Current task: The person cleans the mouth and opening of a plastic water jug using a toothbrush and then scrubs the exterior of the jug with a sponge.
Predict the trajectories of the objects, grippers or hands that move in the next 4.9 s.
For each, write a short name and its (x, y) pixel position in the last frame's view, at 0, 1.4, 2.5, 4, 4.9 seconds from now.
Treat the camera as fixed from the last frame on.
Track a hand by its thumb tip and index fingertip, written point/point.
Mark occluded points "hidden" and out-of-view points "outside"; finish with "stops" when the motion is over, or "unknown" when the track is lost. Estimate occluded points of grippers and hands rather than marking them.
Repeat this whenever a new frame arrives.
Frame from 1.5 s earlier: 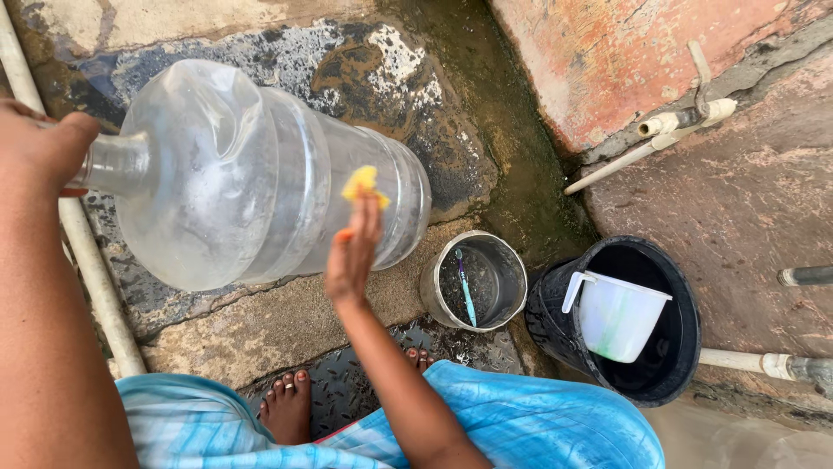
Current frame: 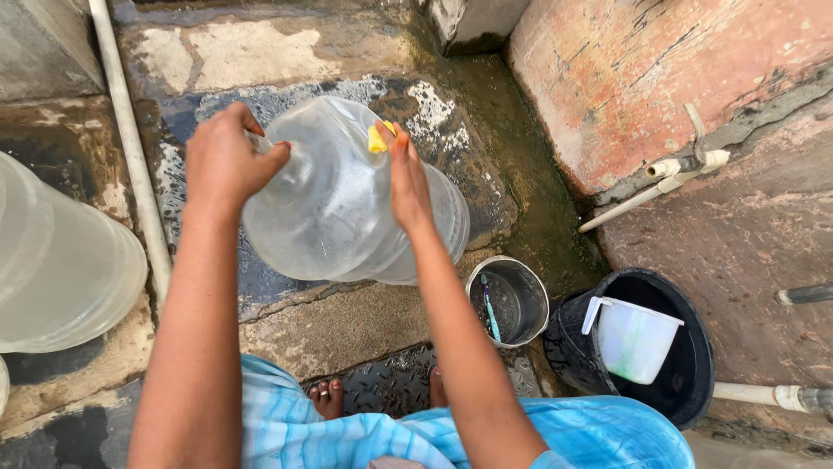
clear plastic water jug: (354, 195) (337, 198) (332, 193) (295, 211) (303, 210)
yellow sponge: (380, 135) (314, 270) (396, 199) (443, 221) (413, 260)
left hand: (287, 153)/(256, 139) (246, 156)/(212, 147) (233, 156)/(192, 143) (155, 161)/(144, 178) (168, 164)/(143, 165)
right hand: (402, 140)/(383, 126) (283, 339)/(292, 275) (379, 260)/(393, 202) (476, 238)/(436, 226) (464, 254)/(423, 257)

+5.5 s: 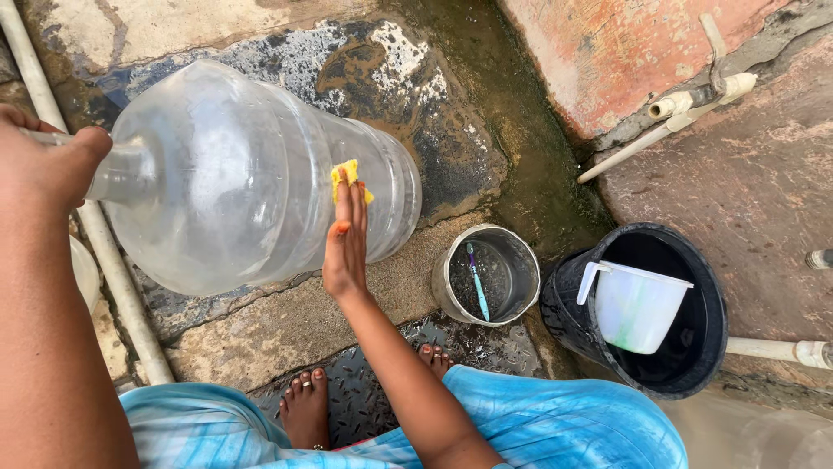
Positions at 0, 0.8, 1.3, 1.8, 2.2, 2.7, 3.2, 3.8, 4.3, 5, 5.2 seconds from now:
clear plastic water jug: (256, 179) (260, 188) (264, 182) (267, 185) (267, 179) (256, 178) (237, 173) (238, 185) (250, 208) (254, 182) (264, 189)
yellow sponge: (349, 180) (324, 110) (277, 248) (251, 276) (343, 173) (366, 165) (370, 190) (416, 183) (431, 205) (391, 163) (338, 155)
left hand: (98, 139)/(41, 131) (128, 149)/(100, 147) (129, 139)/(101, 137) (140, 128)/(110, 130) (137, 132)/(104, 130) (117, 155)/(96, 148) (71, 151)/(51, 145) (285, 342)/(276, 327) (328, 395)/(323, 382) (91, 154)/(64, 155) (106, 161)/(83, 160)
right hand: (349, 222)/(351, 177) (356, 130)/(329, 106) (249, 314)/(293, 236) (210, 358)/(245, 274) (314, 239)/(350, 175) (354, 216)/(375, 169) (335, 238)/(363, 187) (411, 200)/(420, 184) (436, 224)/(433, 208) (382, 186)/(394, 156) (343, 184)/(334, 146)

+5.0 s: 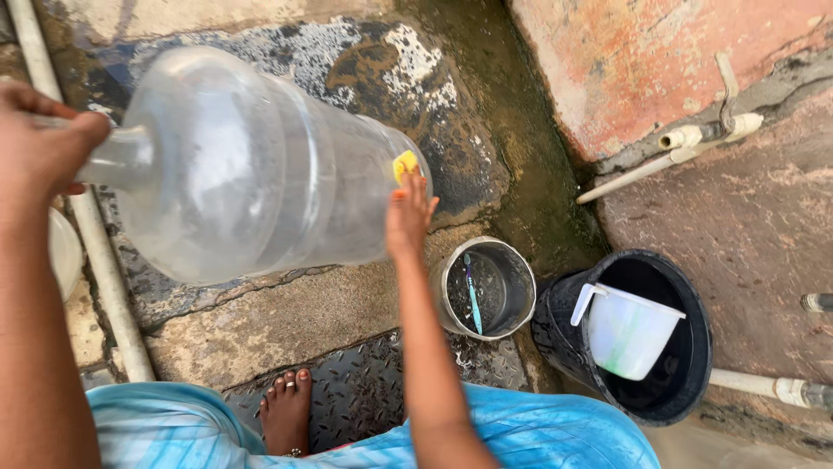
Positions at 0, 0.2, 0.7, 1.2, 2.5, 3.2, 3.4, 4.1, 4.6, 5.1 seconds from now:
clear plastic water jug: (263, 169) (275, 178) (269, 193) (305, 217) (226, 197) (223, 180) (224, 179) (228, 176) (224, 181) (218, 182)
yellow sponge: (406, 165) (359, 153) (438, 200) (449, 220) (371, 187) (384, 192) (370, 234) (380, 213) (372, 250) (339, 286)
left hand: (98, 122)/(68, 119) (115, 131)/(91, 127) (97, 143)/(74, 142) outside (336, 185)/(330, 153) (332, 153)/(330, 134) stops
right hand: (397, 187)/(407, 159) (364, 182)/(353, 143) (428, 197)/(435, 193) (419, 212)/(446, 220) (358, 220)/(375, 191) (409, 214)/(373, 202) (388, 247)/(360, 240) (412, 243)/(373, 222) (408, 270)/(376, 241) (322, 340)/(341, 280)

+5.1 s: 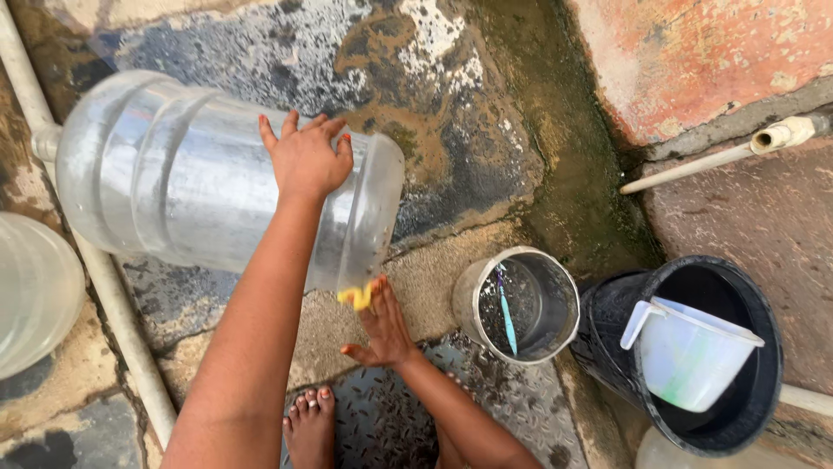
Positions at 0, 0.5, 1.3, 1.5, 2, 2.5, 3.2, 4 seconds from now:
clear plastic water jug: (224, 182) (226, 183) (232, 193) (238, 205) (300, 233) (323, 234) (328, 223) (325, 214)
yellow sponge: (358, 294) (377, 223) (346, 269) (356, 211) (396, 182) (246, 217) (280, 237) (469, 140)
left hand: (341, 140)/(340, 120) (341, 143)/(342, 126) (341, 149)/(342, 138) (344, 167)/(343, 151) (237, 196)/(175, 163) (158, 202)/(181, 180) (185, 172)/(198, 159) (219, 199)/(176, 182)
right hand: (341, 351)/(360, 288) (362, 292)/(387, 232) (322, 336)/(326, 275) (347, 261)/(362, 215) (375, 226)/(397, 173) (214, 251)/(234, 206) (255, 294)/(261, 238) (424, 152)/(474, 131)

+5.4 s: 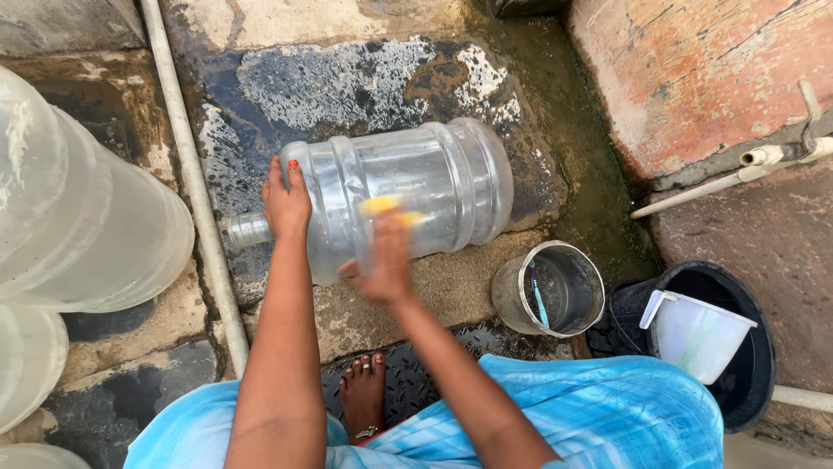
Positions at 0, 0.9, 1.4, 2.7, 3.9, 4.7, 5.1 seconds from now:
yellow sponge: (388, 210) (514, 180) (382, 196) (517, 191) (345, 216) (509, 187) (334, 203)
left hand: (294, 168)/(273, 159) (297, 187)/(263, 189) (300, 182)/(268, 184) (312, 185)/(270, 184) (315, 174)/(271, 188) (301, 184)/(255, 184) (305, 182)/(260, 181)
right hand: (357, 255)/(368, 217) (495, 166)/(519, 175) (353, 239)/(384, 189) (491, 179)/(511, 193) (333, 254)/(347, 209) (489, 177)/(505, 186) (328, 237)/(332, 196)

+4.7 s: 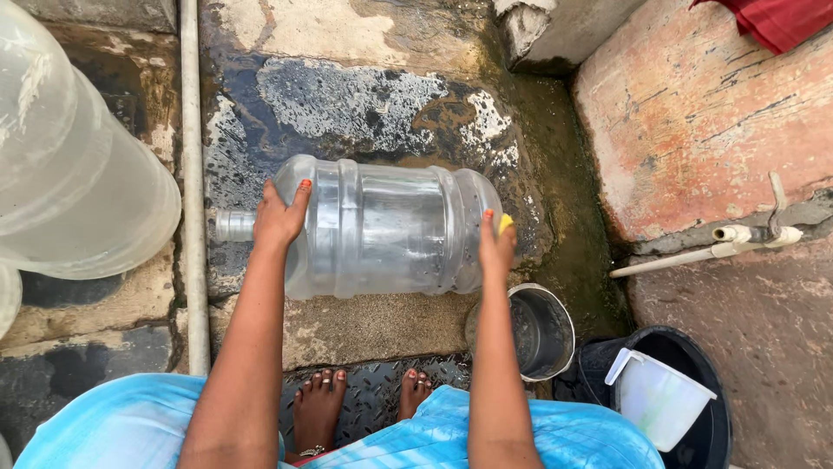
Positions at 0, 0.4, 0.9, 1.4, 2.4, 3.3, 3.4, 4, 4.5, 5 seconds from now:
yellow sponge: (505, 224) (337, 210) (359, 192) (468, 186) (431, 177) (513, 247) (511, 236) (352, 217) (387, 243) (453, 240)
left hand: (307, 187)/(262, 180) (312, 185)/(267, 177) (315, 186)/(269, 177) (315, 180)/(272, 174) (317, 176)/(278, 166) (298, 208)/(273, 195) (299, 202)/(266, 194) (329, 206)/(288, 184) (331, 199)/(290, 181) (331, 197)/(289, 179)
right hand: (488, 211)/(501, 223) (325, 242)/(336, 203) (335, 215)/(362, 182) (439, 189)/(469, 172) (415, 189)/(436, 170) (490, 243)/(497, 246) (487, 230)/(496, 240) (313, 253)/(341, 207) (350, 291)/(380, 232) (413, 255)/(464, 236)

